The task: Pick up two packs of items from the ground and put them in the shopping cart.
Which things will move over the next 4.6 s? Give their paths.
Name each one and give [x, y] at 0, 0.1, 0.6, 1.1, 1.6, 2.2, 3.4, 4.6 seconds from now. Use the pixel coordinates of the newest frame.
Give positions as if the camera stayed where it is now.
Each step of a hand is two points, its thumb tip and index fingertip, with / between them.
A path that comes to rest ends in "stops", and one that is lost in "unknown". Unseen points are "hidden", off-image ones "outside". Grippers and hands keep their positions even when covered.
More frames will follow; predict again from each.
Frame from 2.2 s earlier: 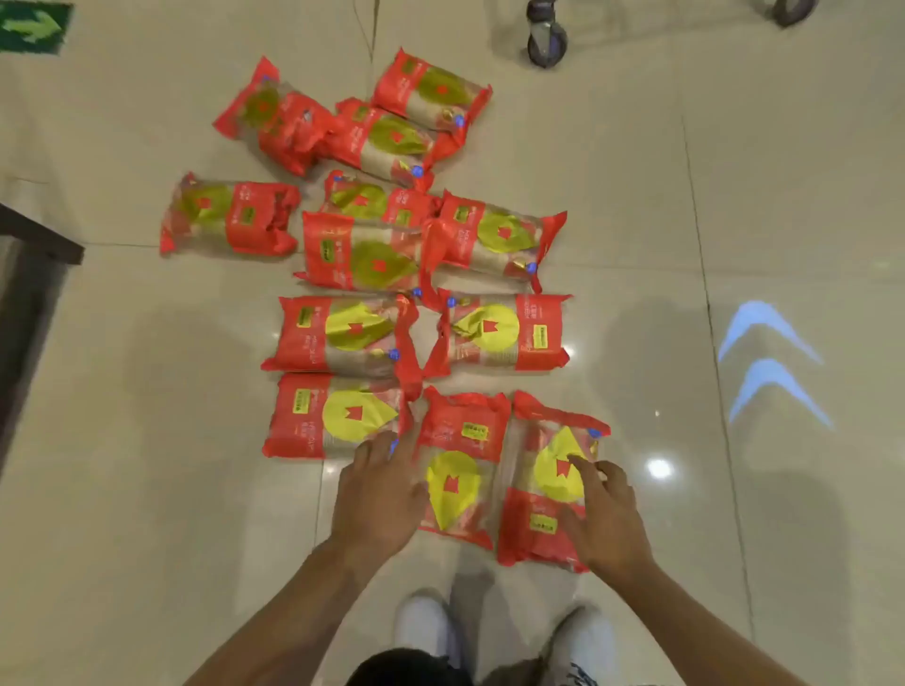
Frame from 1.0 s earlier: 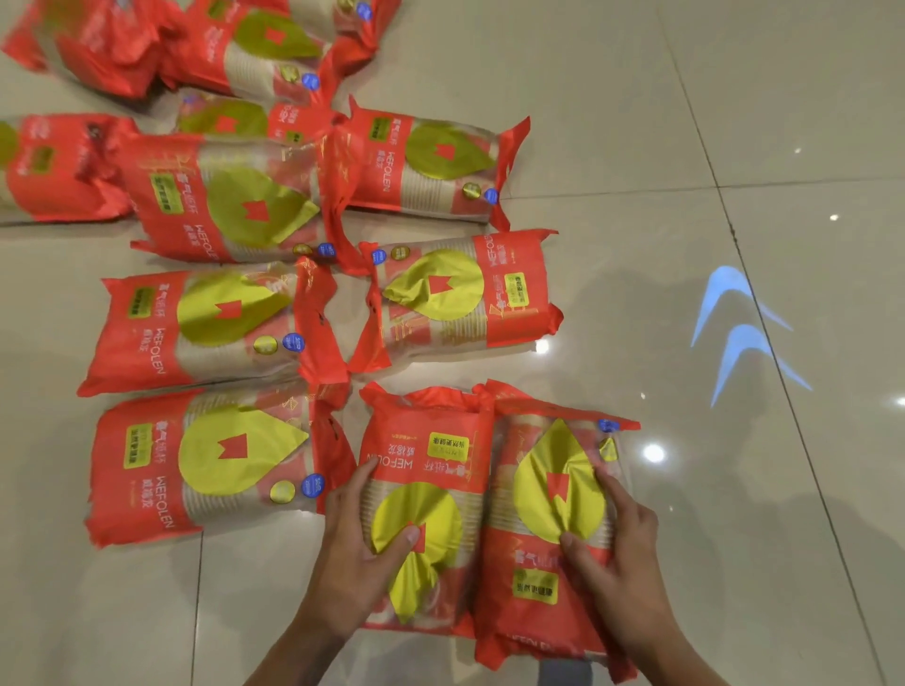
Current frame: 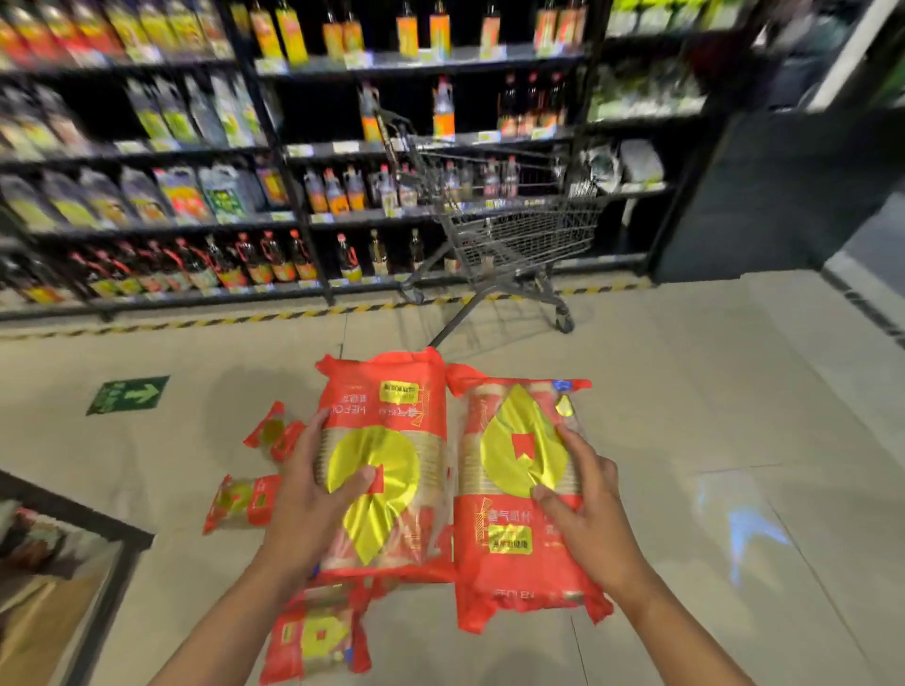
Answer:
red and gold pack of paper cups: [382, 467] [402, 413] [452, 189] [496, 135] [492, 124] [497, 181] [503, 215] hidden
red and gold pack of paper cups: [522, 495] [544, 439] [562, 199] [570, 135] [544, 121] [536, 186] [534, 211] hidden
left hand: [376, 473]/[333, 407] [398, 417]/[349, 355] [447, 190]/[411, 150] [488, 134]/[463, 113] [485, 125]/[466, 110] [496, 179]/[477, 180] [493, 215]/[488, 217] [415, 206]/[383, 203]
right hand: [539, 489]/[562, 425] [563, 428]/[587, 368] [577, 185]/[594, 147] [580, 125]/[585, 97] [551, 115]/[551, 92] [539, 182]/[538, 172] [541, 205]/[538, 205] [414, 162]/[381, 139]

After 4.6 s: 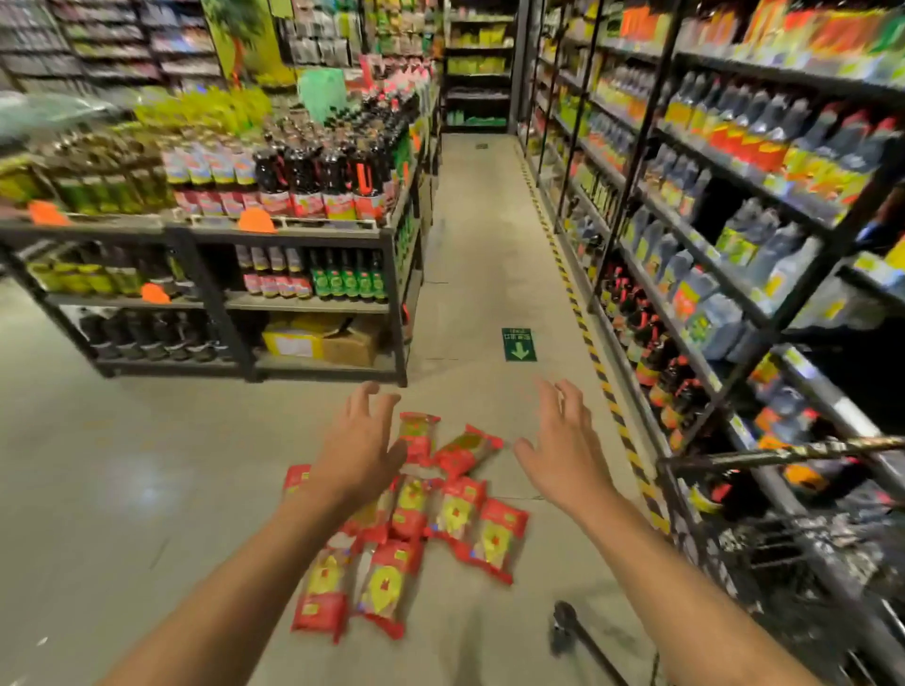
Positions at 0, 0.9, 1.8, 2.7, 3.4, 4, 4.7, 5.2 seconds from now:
red and gold pack of paper cups: [325, 588] [325, 588] [322, 583] [327, 592] [284, 457] [415, 474] outside outside
red and gold pack of paper cups: [386, 583] [386, 583] [381, 581] [377, 590] [356, 480] [497, 587] outside outside
left hand: [402, 440]/[393, 396] [227, 444]/[230, 426] [316, 584]/[313, 570] [324, 587]/[322, 563] [278, 451]/[281, 422] [410, 456]/[438, 400] outside outside
right hand: [517, 438]/[539, 381] [311, 439]/[326, 412] [379, 585]/[397, 564] [374, 593]/[391, 567] [352, 486]/[388, 451] [486, 600]/[564, 576] outside outside

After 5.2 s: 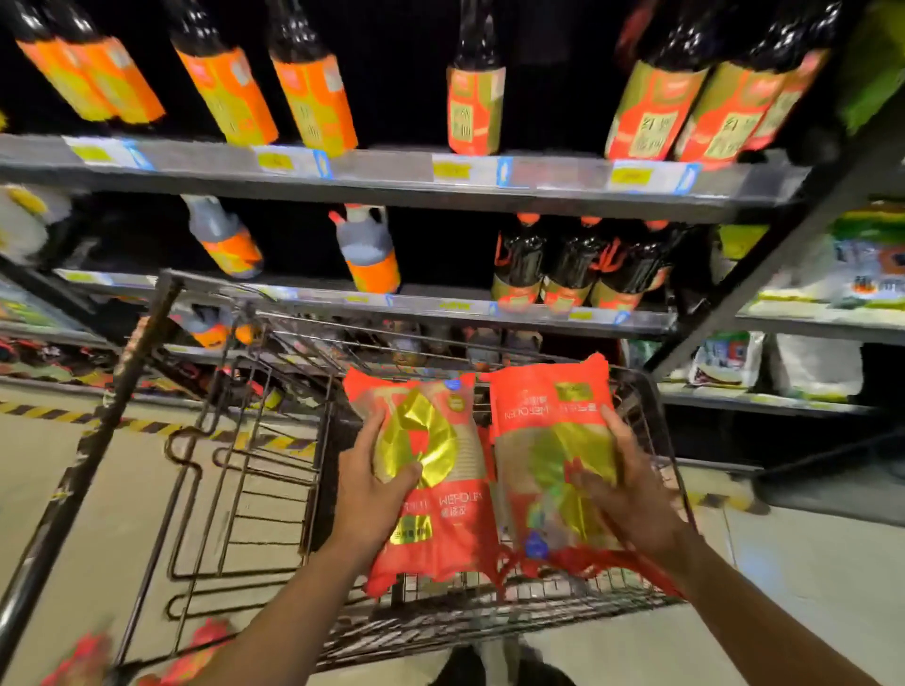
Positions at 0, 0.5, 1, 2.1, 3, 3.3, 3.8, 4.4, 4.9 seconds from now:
red and gold pack of paper cups: [431, 474] [464, 477] [474, 479] hidden hidden hidden hidden hidden hidden
left hand: [418, 470]/[389, 410] [462, 474]/[438, 445] [473, 480]/[441, 447] outside unknown
right hand: [568, 474]/[592, 411] [555, 471]/[576, 433] [550, 473]/[570, 433] outside unknown

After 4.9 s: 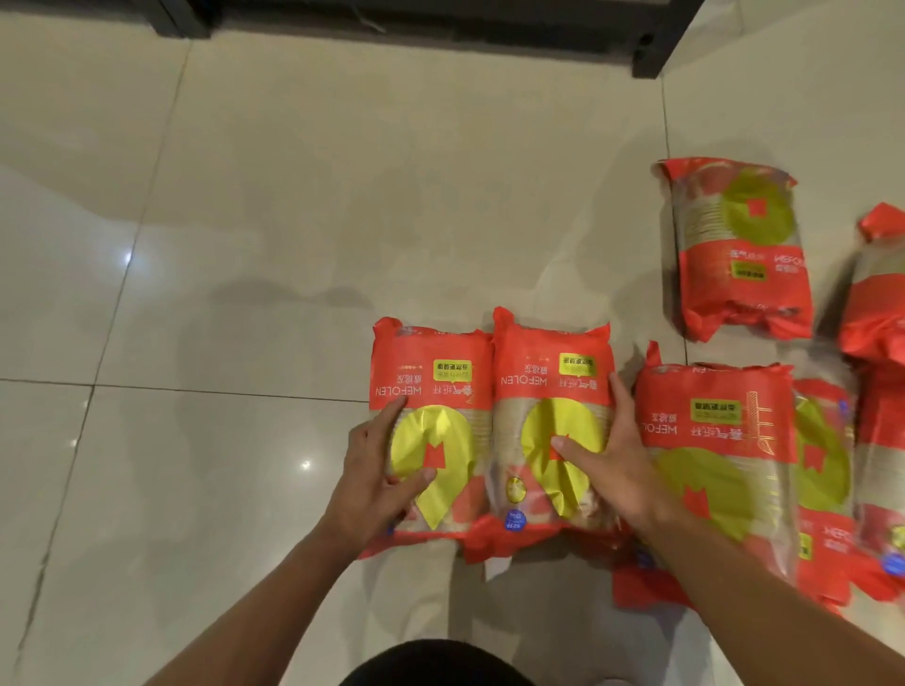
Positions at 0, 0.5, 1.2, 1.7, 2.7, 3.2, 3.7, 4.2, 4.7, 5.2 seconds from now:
left hand: [428, 472]/[397, 401] [415, 451]/[383, 382] unknown

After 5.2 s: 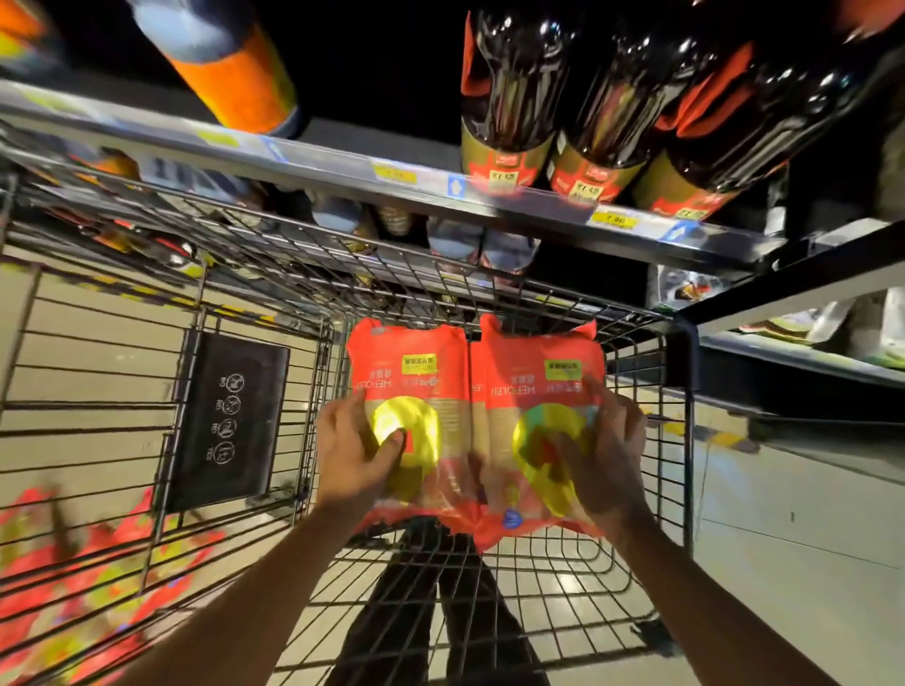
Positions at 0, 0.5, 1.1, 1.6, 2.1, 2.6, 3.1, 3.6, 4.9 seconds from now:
red and gold pack of paper cups: [542, 427] outside stops
red and gold pack of paper cups: hidden hidden hidden outside outside outside outside outside [81, 678]
left hand: [406, 436]/[366, 390] [280, 486]/[255, 418] unknown
right hand: [552, 433]/[591, 379] [467, 466]/[473, 427] unknown

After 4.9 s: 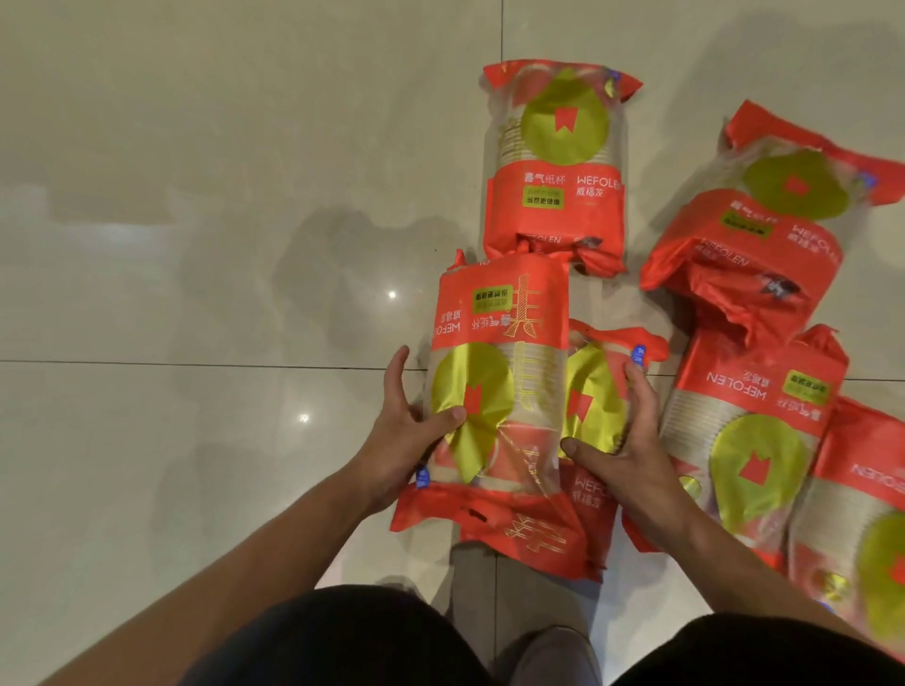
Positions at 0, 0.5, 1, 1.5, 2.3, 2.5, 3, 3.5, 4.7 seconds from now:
red and gold pack of paper cups: [492, 403] [400, 390] [270, 209] hidden hidden hidden hidden hidden hidden
red and gold pack of paper cups: [597, 431] [560, 424] hidden hidden hidden hidden hidden hidden hidden
left hand: [465, 412]/[412, 345] [388, 400]/[357, 321] unknown
right hand: [560, 447]/[618, 361] [563, 429]/[613, 344] unknown

